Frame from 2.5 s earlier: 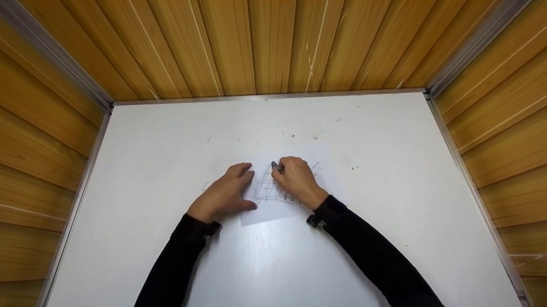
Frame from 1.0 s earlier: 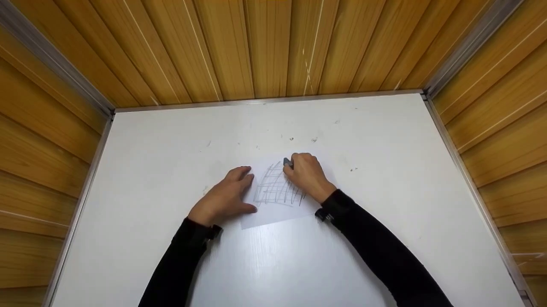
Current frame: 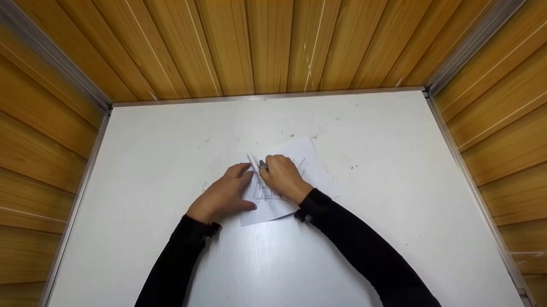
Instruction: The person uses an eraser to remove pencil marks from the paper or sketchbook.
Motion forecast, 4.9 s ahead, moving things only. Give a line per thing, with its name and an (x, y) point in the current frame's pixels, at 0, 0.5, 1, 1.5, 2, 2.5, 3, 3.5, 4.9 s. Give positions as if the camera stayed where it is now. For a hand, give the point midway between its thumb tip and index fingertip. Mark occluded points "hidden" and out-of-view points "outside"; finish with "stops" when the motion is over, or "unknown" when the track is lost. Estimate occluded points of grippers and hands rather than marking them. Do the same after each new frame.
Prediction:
blue-gray eraser: (263, 165) (272, 164) (281, 161) (269, 165) (274, 163) (277, 161) (271, 163) (269, 173) (274, 162)
right hand: (274, 171) (278, 172) (285, 171) (277, 172) (282, 171) (284, 170) (280, 171) (279, 178) (283, 171)

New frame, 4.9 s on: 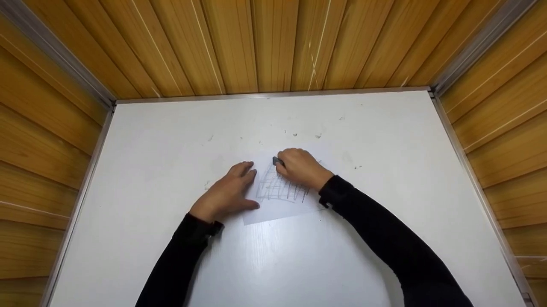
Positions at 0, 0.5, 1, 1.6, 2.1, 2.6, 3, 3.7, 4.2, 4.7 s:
blue-gray eraser: (277, 161) (272, 174) (267, 179) (268, 174) (270, 163) (271, 162) (265, 183) (267, 182) (264, 181) (267, 168)
right hand: (285, 170) (283, 179) (279, 184) (279, 182) (280, 174) (280, 171) (275, 187) (276, 187) (274, 186) (276, 177)

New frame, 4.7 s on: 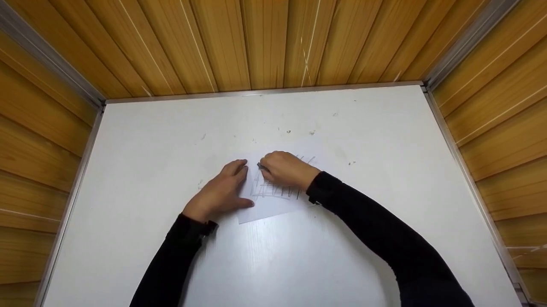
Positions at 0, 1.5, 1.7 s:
blue-gray eraser: (261, 165) (258, 182) hidden
right hand: (270, 175) (268, 187) unknown

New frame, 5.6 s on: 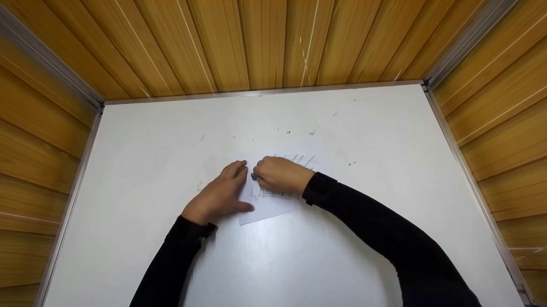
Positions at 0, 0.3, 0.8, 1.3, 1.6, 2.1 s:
blue-gray eraser: (255, 176) (254, 193) (256, 181) (257, 182) (257, 175) hidden
right hand: (265, 184) (264, 198) (267, 187) (269, 187) (267, 182) unknown

